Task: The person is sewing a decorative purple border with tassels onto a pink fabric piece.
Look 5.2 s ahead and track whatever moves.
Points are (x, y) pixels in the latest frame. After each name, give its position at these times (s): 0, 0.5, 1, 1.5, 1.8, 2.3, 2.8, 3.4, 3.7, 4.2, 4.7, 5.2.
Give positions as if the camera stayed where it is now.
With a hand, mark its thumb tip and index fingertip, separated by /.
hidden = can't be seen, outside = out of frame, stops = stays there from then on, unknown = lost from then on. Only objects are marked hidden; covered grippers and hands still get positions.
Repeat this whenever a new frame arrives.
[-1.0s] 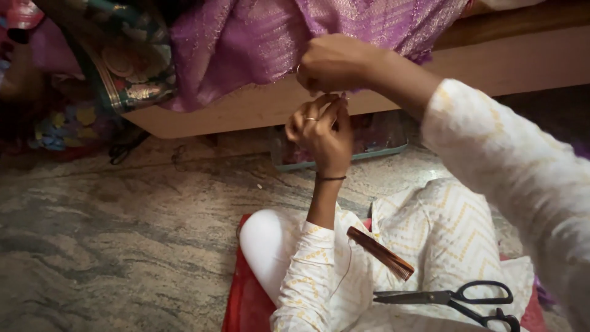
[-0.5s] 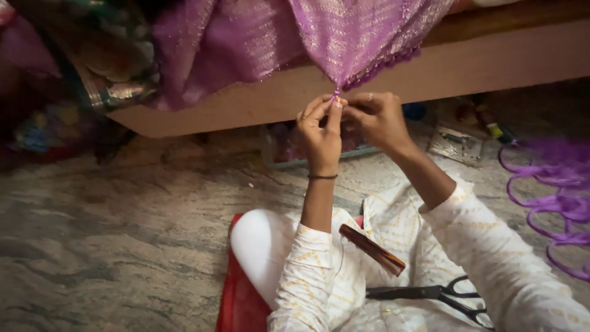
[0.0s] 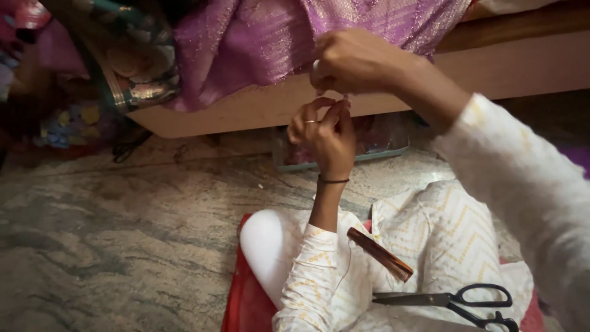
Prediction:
pink fabric with purple tassels: (300, 32) (317, 40) (321, 45) (322, 46) (319, 48) (319, 49) (315, 50) (313, 51) (314, 50) (315, 53) (317, 49) (324, 37)
thin gold thread: hidden hidden hidden (354, 104) (357, 109) (377, 101) (350, 107) (363, 104) (360, 102) (354, 109) stops
right hand: (319, 86)/(323, 83) (358, 108)/(353, 100) (386, 82)/(375, 90) (358, 113)/(355, 94) (369, 109)/(363, 106) (403, 94)/(398, 87) (358, 108)/(354, 99) (381, 104)/(375, 103) (380, 101)/(374, 96) (362, 112)/(357, 102) (371, 114)/(363, 103) (368, 113)/(360, 102)

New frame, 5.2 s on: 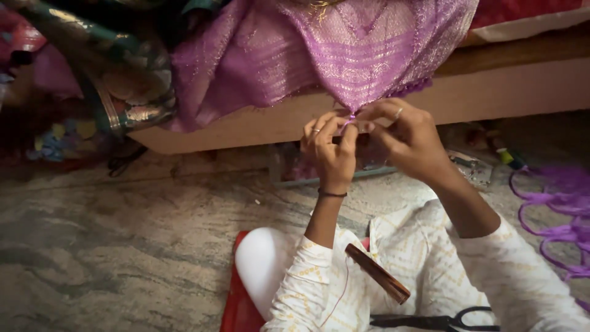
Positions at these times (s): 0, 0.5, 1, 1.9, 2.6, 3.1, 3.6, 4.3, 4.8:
thin gold thread: (354, 124) (354, 123) hidden hidden (360, 116) (364, 117) (371, 122) (365, 110) (360, 101)
left hand: (355, 125)/(350, 124) (356, 123)/(352, 128) (368, 126)/(362, 118) (361, 119)/(357, 116) (351, 110)/(351, 109) (357, 111)/(355, 114) (365, 119)/(366, 111) (358, 107)/(353, 105) (356, 99)/(356, 99)
right hand: (367, 130)/(360, 119) (364, 116)/(364, 111) (367, 106)/(364, 110) (371, 116)/(370, 109) (378, 116)/(379, 117) (374, 127)/(377, 127) (377, 122)/(380, 119) (367, 103)/(367, 99) (367, 104)/(366, 99)

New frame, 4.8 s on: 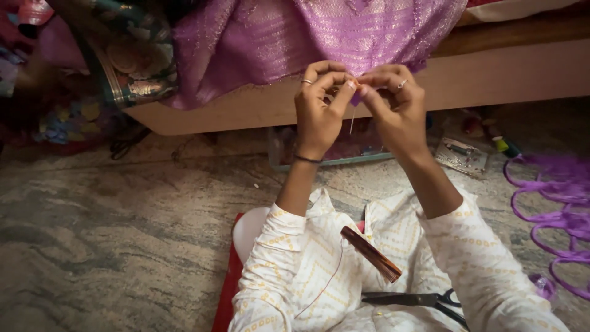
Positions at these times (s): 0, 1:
left hand: (352, 82)/(352, 82) (360, 75)/(370, 88)
right hand: (362, 87)/(361, 82) (376, 79)/(377, 75)

